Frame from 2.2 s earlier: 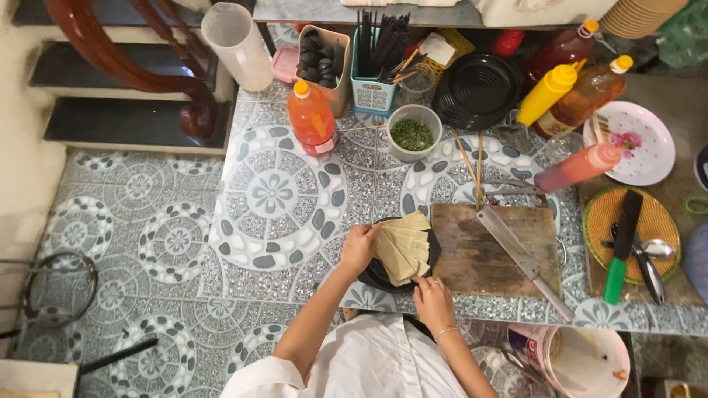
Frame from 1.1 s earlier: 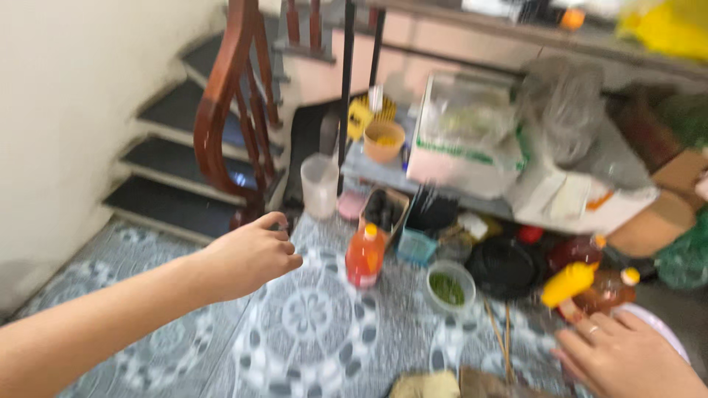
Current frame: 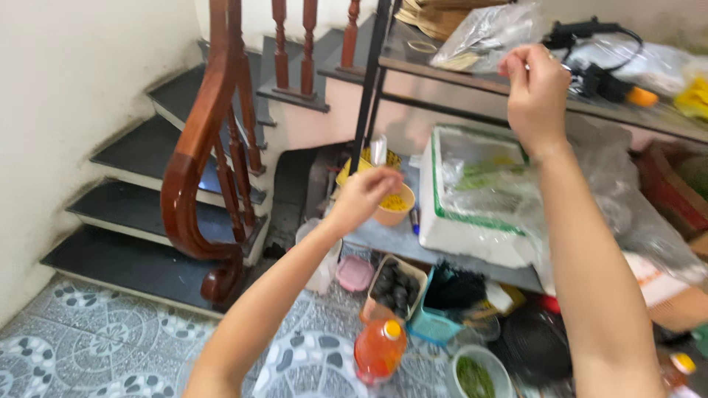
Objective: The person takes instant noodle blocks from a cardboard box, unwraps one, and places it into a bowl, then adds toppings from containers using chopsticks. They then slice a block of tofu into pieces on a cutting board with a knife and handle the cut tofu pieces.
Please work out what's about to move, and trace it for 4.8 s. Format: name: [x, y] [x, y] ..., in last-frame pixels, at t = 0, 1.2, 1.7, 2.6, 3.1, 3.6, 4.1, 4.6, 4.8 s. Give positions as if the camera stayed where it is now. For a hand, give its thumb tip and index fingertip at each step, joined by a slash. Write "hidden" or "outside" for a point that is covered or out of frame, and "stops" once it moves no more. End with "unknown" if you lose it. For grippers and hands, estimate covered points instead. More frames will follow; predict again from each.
clear plastic bag of bamboo skewers: [485, 40] outside outside outside outside stops
left hand: [395, 181]/[403, 177] outside outside outside outside outside outside outside outside
right hand: [505, 39]/[498, 50] outside outside outside outside outside outside outside outside

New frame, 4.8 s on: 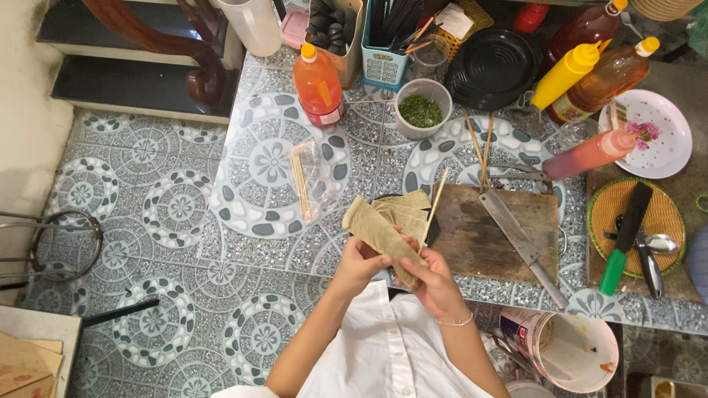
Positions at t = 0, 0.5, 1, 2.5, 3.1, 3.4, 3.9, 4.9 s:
single bamboo skewer: [434, 210] [400, 223] [419, 224] [411, 238] [403, 242] [396, 249] stops
thin beige tofu strip: [384, 239] [375, 224] [382, 230] [358, 236] [356, 234] [330, 230] [329, 235] [340, 245]
left hand: [390, 258]/[396, 228] [386, 239]/[384, 229] [386, 249]/[394, 232] [383, 247]/[373, 241] [387, 251]/[382, 245] [366, 231]/[361, 227] [365, 226]/[358, 224] [370, 232]/[366, 229]
right hand: [407, 260]/[400, 248] [391, 262]/[386, 250] [398, 263]/[392, 257] [394, 263]/[398, 248] [405, 261]/[401, 249] [415, 271]/[410, 256] [415, 274]/[403, 248] [422, 282]/[406, 252]

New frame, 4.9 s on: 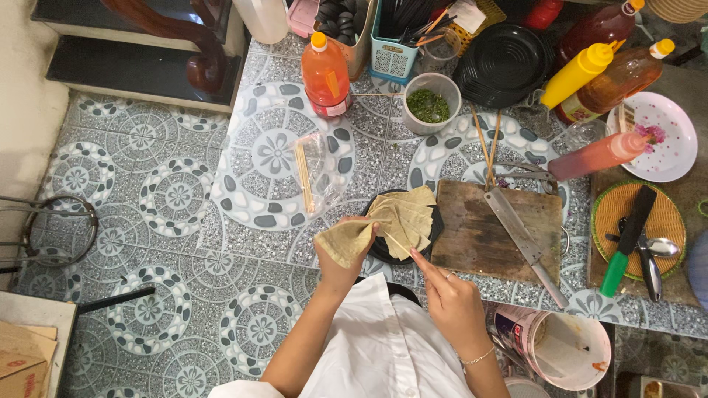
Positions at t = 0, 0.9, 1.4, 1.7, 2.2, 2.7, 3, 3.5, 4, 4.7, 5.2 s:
single bamboo skewer: [400, 245] [402, 239] [409, 242] [409, 241] [406, 257] [408, 269] [409, 274] [414, 273] [417, 280] [422, 285] [430, 286]
thin beige tofu strip: [346, 240] [392, 279] [370, 276] [363, 273] [343, 269] [339, 276] [339, 261] [349, 237] [369, 240] [388, 247] [390, 248]
left hand: [377, 227]/[372, 224] [397, 261]/[400, 247] [406, 270]/[408, 254] [402, 257]/[397, 247] [385, 247]/[379, 236] [387, 270]/[381, 255] [383, 269]/[378, 259] [382, 252]/[377, 245] [382, 260]/[389, 245] [404, 271]/[410, 259] [396, 258]/[409, 241]
right hand: [427, 279]/[413, 249] [422, 269]/[416, 246] [423, 265]/[416, 240] [416, 269]/[419, 233] [420, 277]/[412, 248] [432, 292]/[419, 268] [437, 296]/[422, 273] [441, 294]/[425, 270] [443, 297]/[427, 278] [441, 300]/[428, 282] [450, 301]/[438, 284]

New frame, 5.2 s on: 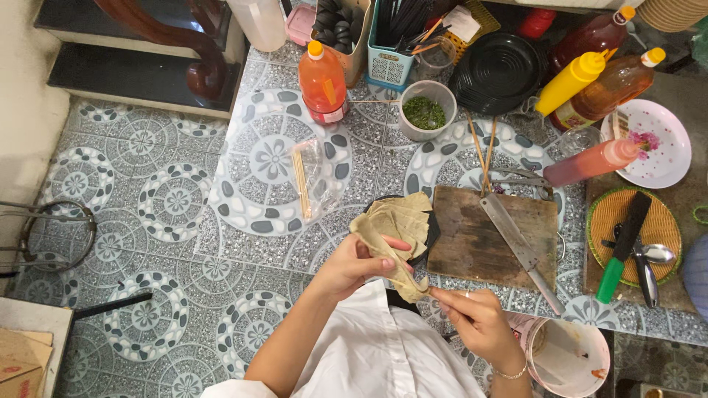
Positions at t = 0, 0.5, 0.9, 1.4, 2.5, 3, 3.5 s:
single bamboo skewer: [425, 292] [427, 296] [431, 295] [431, 299] [434, 284] [431, 279] [422, 269]
thin beige tofu strip: [385, 254] [378, 256] [380, 257] [379, 259] [397, 263] [403, 262] [409, 276]
left hand: [391, 265]/[404, 247] [393, 267]/[392, 258] [388, 268]/[389, 255] [388, 275]/[382, 249] [395, 261]/[394, 246] [397, 264]/[401, 248] [408, 285]/[418, 266]
right hand: [446, 308]/[433, 290] [439, 307]/[430, 275] [443, 305]/[434, 274] [443, 310]/[433, 277] [450, 298]/[443, 265] [443, 293]/[445, 259] [437, 289]/[438, 256]

